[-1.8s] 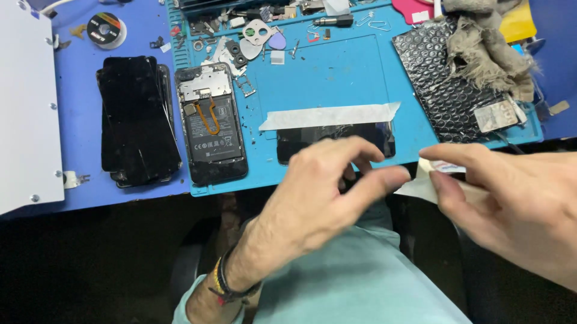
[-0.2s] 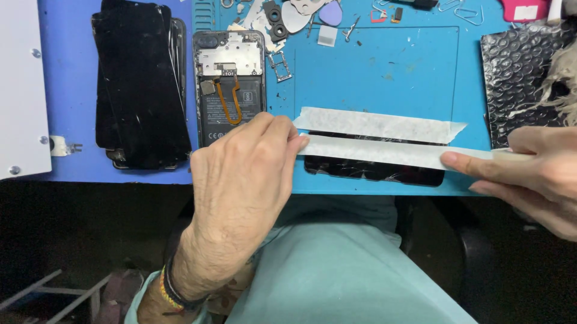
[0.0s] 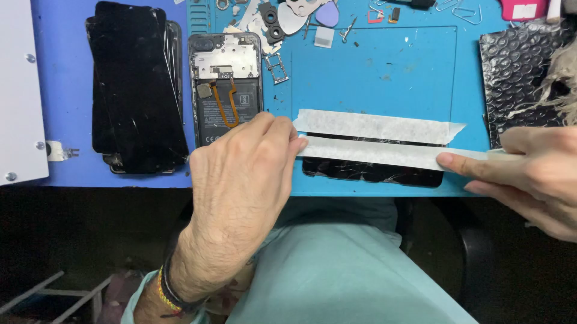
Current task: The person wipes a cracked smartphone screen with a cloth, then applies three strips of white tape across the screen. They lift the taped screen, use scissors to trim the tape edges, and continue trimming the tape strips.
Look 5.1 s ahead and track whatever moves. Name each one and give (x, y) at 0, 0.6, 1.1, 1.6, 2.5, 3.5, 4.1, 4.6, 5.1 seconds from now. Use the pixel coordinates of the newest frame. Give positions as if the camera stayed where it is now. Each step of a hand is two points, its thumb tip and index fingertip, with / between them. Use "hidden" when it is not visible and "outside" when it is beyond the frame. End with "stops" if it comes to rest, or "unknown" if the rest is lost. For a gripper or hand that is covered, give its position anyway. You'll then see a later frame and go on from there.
left hand: (299, 141)/(277, 151) (300, 140)/(277, 150) (301, 140)/(277, 150) (301, 140)/(278, 150) (301, 139)/(278, 151) (300, 140)/(279, 150) (298, 142)/(280, 155) (240, 135)/(263, 142) (396, 241)/(360, 145)
right hand: (484, 181)/(440, 148) (477, 184)/(434, 150) (475, 184)/(436, 150) (472, 184)/(437, 148) (471, 181)/(438, 145) (470, 180)/(437, 144) (465, 179)/(439, 143) (459, 177)/(439, 146) (451, 183)/(441, 153)

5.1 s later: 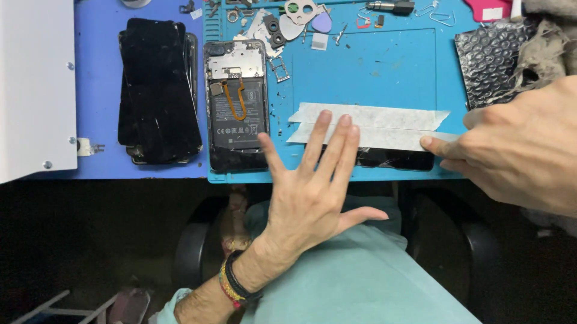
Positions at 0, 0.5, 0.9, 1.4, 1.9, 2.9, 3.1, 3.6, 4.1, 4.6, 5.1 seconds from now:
left hand: (393, 216)/(355, 127) (377, 207)/(332, 124) (456, 240)/(423, 131) (407, 228)/(361, 128) (451, 239)/(423, 132) (476, 245)/(436, 129) (469, 238)/(438, 130) (483, 235)/(445, 126) (474, 228)/(447, 125) (448, 149)/(450, 127) (452, 130)/(454, 134)
right hand: (443, 167)/(434, 142) (436, 147)/(500, 155) (453, 155)/(475, 161) (467, 153)/(481, 160) (463, 155)/(493, 170) (459, 157)/(495, 168) (455, 170)/(476, 139) (481, 141)/(525, 172) (487, 139)/(511, 151) (494, 133)/(523, 158) (488, 135)/(508, 153)

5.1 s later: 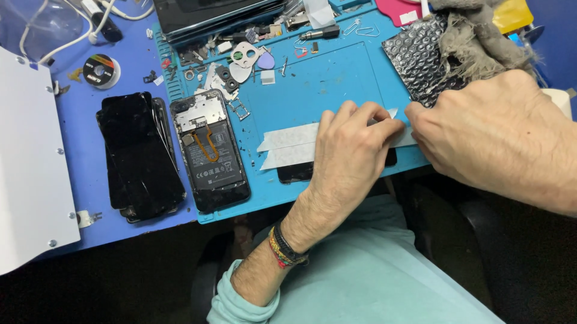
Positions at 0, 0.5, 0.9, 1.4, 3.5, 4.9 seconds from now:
roll of white masking tape: (545, 103) (504, 110) (485, 116) (462, 231) hidden (483, 140)
left hand: (391, 127)/(395, 130) (390, 132)/(391, 138) (386, 134)/(393, 141) (401, 134)/(402, 96) (255, 183)/(255, 187) (260, 182)/(259, 182)
right hand: (426, 123)/(449, 135) (436, 130)/(449, 147) (438, 131)/(438, 154) (441, 254)/(443, 245) unknown

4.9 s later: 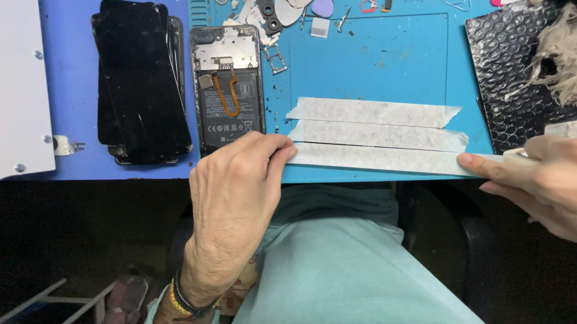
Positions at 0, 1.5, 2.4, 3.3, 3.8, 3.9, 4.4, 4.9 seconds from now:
roll of white masking tape: (527, 158) (524, 156) hidden hidden hidden hidden outside outside
left hand: (287, 148)/(285, 148) (288, 146)/(285, 148) (299, 148)/(288, 152) (264, 147)/(286, 118) (350, 210)/(329, 156) (351, 211)/(331, 156) (428, 257)/(414, 158) (420, 231)/(412, 150)
right hand: (491, 190)/(465, 153) (490, 186)/(465, 153) (489, 174)/(474, 154) (491, 175)/(479, 157) (490, 176)/(475, 160) (490, 177)/(474, 160) (490, 173)/(494, 176) (497, 174)/(501, 175)

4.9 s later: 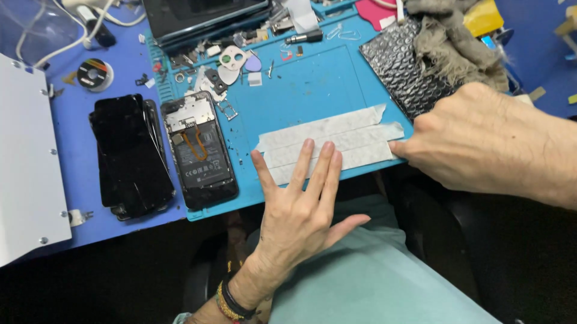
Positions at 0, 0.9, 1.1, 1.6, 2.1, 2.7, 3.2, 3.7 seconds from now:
roll of white masking tape: (521, 102) (516, 103) (513, 106) hidden hidden hidden hidden (459, 142)
left hand: (372, 218)/(338, 152) (412, 231)/(355, 150) (436, 229)/(384, 147) (418, 214)/(381, 148) (402, 206)/(376, 150) (374, 148)/(374, 140) (370, 148)/(379, 145) (368, 145)/(380, 152)
right hand: (422, 154)/(428, 154) (415, 154)/(426, 157) (419, 156)/(438, 161) (403, 166)/(423, 157) (418, 146)/(443, 150) (398, 150)/(433, 162) (402, 148)/(426, 152) (402, 143)/(409, 158)

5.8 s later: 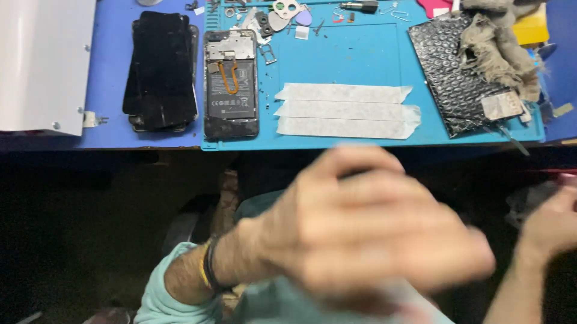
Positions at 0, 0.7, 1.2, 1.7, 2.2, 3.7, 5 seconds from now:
cracked phone screen: (345, 111) (355, 117) (361, 87) (332, 189) (344, 133) (340, 115) (348, 111)
black bubble wrap pouch: (463, 76) (463, 76) (463, 76) (457, 75) (514, 48) (551, 13) (562, 4)
frayed grey cloth: (498, 50) (498, 50) (498, 50) (498, 50) outside (484, 22) outside
left hand: (428, 261)/(445, 225) (369, 143)/(361, 98) (374, 71)/(353, 61) (345, 165)/(345, 140) (358, 109)/(362, 84) (355, 99)/(344, 76) (359, 95)/(355, 71)
right hand: (573, 175)/(556, 179) (462, 181)/(491, 178) (460, 205)/(481, 196) (441, 110)/(474, 64) (524, 50)/(533, 20) outside (466, 56)/(475, 40)

